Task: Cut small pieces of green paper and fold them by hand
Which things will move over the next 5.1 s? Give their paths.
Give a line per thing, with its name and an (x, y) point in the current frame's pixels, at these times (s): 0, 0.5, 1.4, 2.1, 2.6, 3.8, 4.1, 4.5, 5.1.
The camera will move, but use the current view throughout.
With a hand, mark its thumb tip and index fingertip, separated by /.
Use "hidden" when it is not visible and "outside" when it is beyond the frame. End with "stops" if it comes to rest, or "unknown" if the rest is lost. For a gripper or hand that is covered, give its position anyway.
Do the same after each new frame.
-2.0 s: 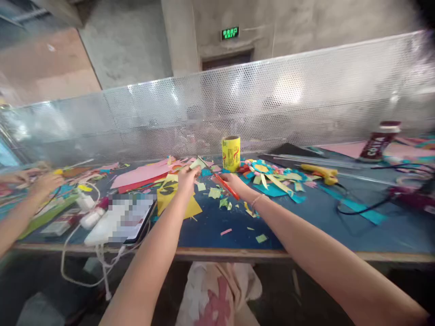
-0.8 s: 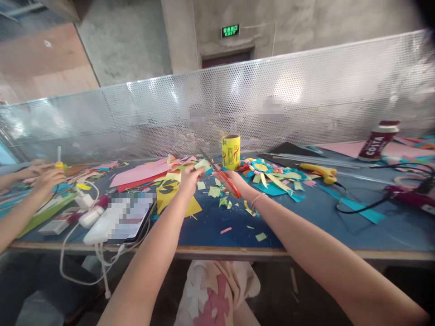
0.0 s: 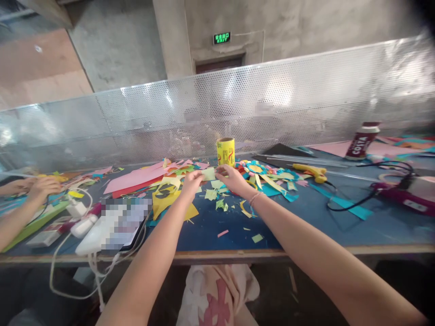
small light green paper piece: (209, 174) (212, 176) (211, 173) (213, 174) (214, 175) (217, 182) (217, 182) (218, 181) hidden
left hand: (207, 175)/(208, 174) (209, 178)/(209, 175) (212, 176)/(207, 173) (214, 178)/(212, 174) (210, 178)/(213, 177) (206, 186)/(208, 186) (207, 188)/(209, 190) (208, 184)/(211, 182) (211, 183)/(213, 181)
right hand: (216, 174)/(215, 171) (217, 175)/(217, 174) (215, 174)/(216, 171) (213, 176)/(213, 177) (215, 177)/(213, 178) (221, 176)/(219, 179) (221, 177)/(219, 180) (221, 177)/(219, 180) (219, 178)/(214, 180)

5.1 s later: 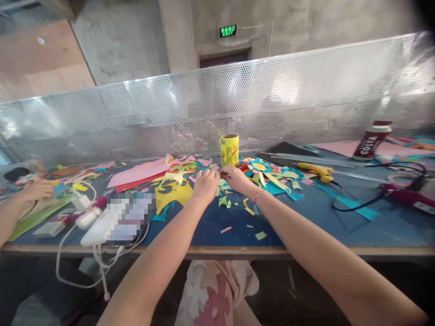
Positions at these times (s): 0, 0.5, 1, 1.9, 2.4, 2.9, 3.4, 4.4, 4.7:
left hand: (214, 179)/(216, 178) (213, 178)/(215, 177) (215, 184)/(216, 182) (223, 187)/(225, 189) (227, 185)/(228, 190) (224, 185)/(226, 188) (218, 176)/(215, 163) (216, 176)/(221, 162) (216, 177)/(221, 158)
right hand: (223, 175)/(218, 177) (223, 173)/(219, 176) (226, 173)/(221, 173) (219, 170)/(220, 169) (217, 171)/(219, 171) (220, 168)/(221, 168) (220, 171)/(224, 169) (219, 174)/(219, 171) (220, 174)/(218, 170)

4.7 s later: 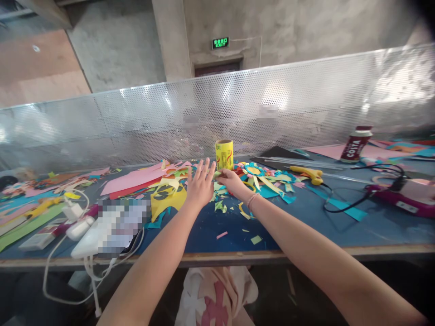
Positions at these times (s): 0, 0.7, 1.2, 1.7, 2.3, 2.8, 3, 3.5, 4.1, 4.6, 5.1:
small light green paper piece: hidden hidden hidden hidden (208, 197) (208, 197) (207, 196) (210, 179) (211, 175) stops
left hand: (211, 182)/(216, 163) (213, 183)/(216, 162) (188, 168)/(206, 165) (192, 171)/(208, 170) (202, 175)/(206, 174) (204, 178)/(206, 180) (205, 182)/(205, 184) (212, 180)/(208, 181) (210, 180)/(208, 178) stops
right hand: (215, 179)/(214, 175) (216, 179)/(215, 177) (216, 179)/(217, 178) (216, 179)/(216, 178) (218, 179)/(215, 178) (212, 196)/(212, 196) (214, 200)/(209, 201) (213, 182)/(213, 181) (214, 180)/(213, 178) (211, 180)/(211, 176) (211, 178)/(212, 179)

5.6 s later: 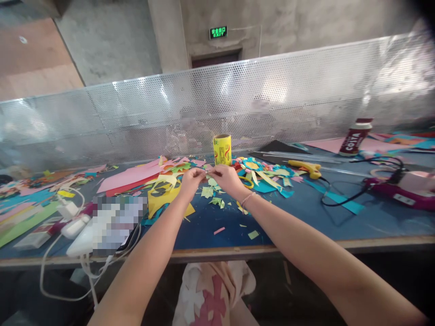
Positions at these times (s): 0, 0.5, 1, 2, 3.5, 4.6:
left hand: (208, 172)/(205, 173) (205, 171)/(203, 175) (205, 172)/(204, 172) (214, 179)/(217, 179) (208, 174)/(213, 166) (199, 167)/(199, 169)
right hand: (211, 172)/(210, 177) (207, 179)/(201, 174) (208, 178)/(202, 174) (208, 181)/(199, 175) (208, 181)/(203, 176) (209, 178)/(205, 167)

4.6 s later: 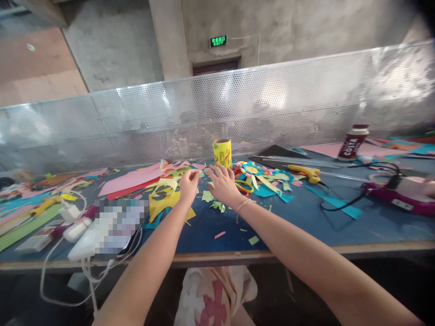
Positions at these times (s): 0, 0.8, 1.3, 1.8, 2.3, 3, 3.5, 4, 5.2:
small light green paper piece: (200, 174) (207, 173) stops
left hand: (200, 171)/(200, 173) (209, 178)/(205, 176) (210, 177)/(209, 180) (210, 176)/(208, 179) (212, 179)/(207, 180) (208, 181)/(211, 176) (209, 177)/(209, 175) stops
right hand: (210, 183)/(206, 171) (210, 176)/(210, 179) (211, 176)/(211, 179) (210, 176)/(211, 178) (211, 175)/(210, 178) (210, 178)/(210, 174) stops

